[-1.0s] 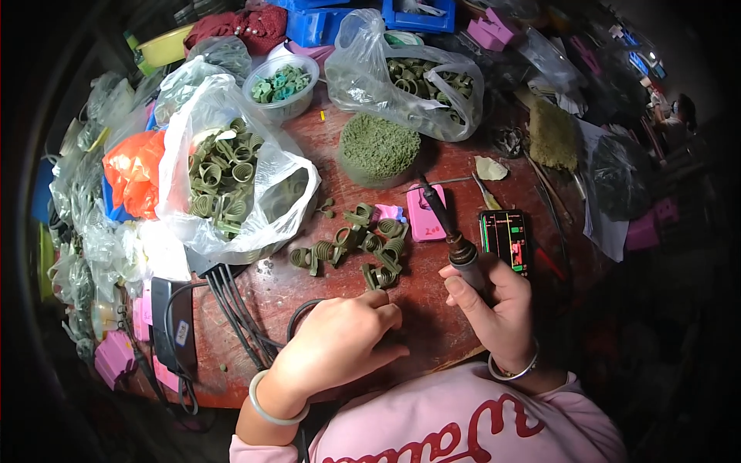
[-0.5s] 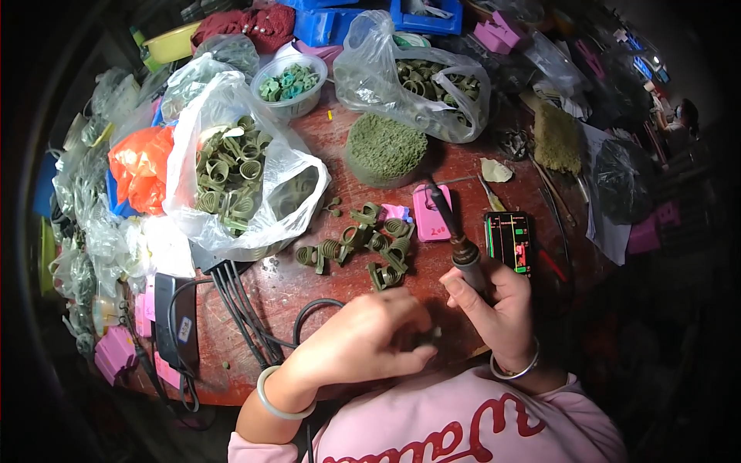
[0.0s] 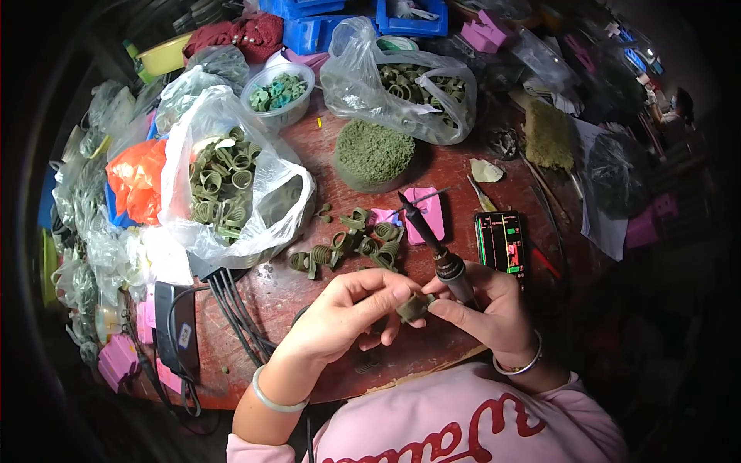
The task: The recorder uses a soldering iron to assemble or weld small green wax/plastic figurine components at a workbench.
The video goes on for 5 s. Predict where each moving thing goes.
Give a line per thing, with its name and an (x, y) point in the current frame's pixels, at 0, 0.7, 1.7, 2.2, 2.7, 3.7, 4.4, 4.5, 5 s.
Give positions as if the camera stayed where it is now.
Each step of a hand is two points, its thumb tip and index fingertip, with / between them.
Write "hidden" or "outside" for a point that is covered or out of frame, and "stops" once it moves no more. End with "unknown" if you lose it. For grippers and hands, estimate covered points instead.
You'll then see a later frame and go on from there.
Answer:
ribbed olive-green wax piece: (412, 307) (420, 281) (402, 264) (402, 265) (400, 263) (397, 259) (397, 259) (391, 258) hidden
left hand: (405, 293)/(418, 293) (415, 303)/(415, 269) (401, 284)/(396, 250) (399, 284)/(394, 251) unknown
right hand: (432, 305)/(430, 286) (437, 296)/(438, 286) (474, 286)/(485, 271) (473, 284)/(484, 272) (475, 283)/(484, 272) (473, 290)/(485, 275) (471, 292)/(484, 277) (476, 290)/(486, 278) (475, 287)/(476, 280)

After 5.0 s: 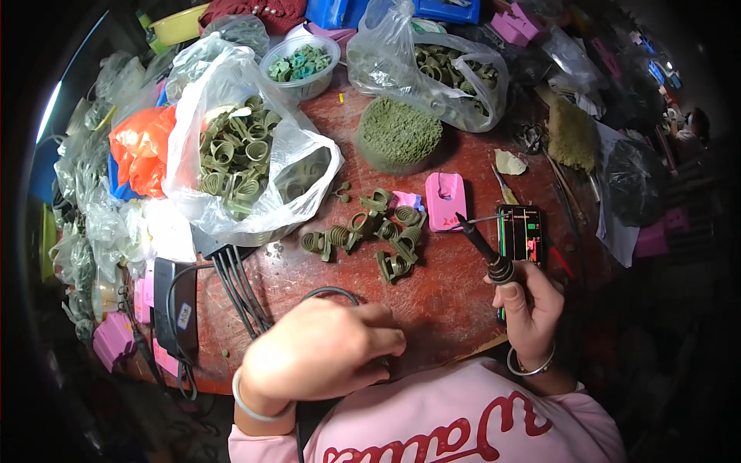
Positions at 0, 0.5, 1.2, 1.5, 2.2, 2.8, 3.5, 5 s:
ribbed olive-green wax piece: hidden hidden (414, 293) (409, 276) (401, 277) (397, 272) (362, 242) (356, 241)
ribbed olive-green wax piece: hidden hidden (444, 306) (457, 274) (443, 275) (442, 276) (402, 230) (400, 230)
left hand: (383, 370)/(389, 350) (384, 359)/(385, 348) (430, 323)/(432, 287) (436, 300)/(431, 253) (434, 302)/(427, 261) (426, 287)/(425, 253) (388, 242)/(386, 220) (387, 245)/(383, 220)
right hand: (497, 282)/(497, 274) (494, 280)/(490, 274) (459, 291)/(454, 278) (464, 305)/(477, 273) (450, 307)/(460, 273) (458, 276)/(460, 264) (482, 280)/(491, 266) (475, 274)/(488, 263)

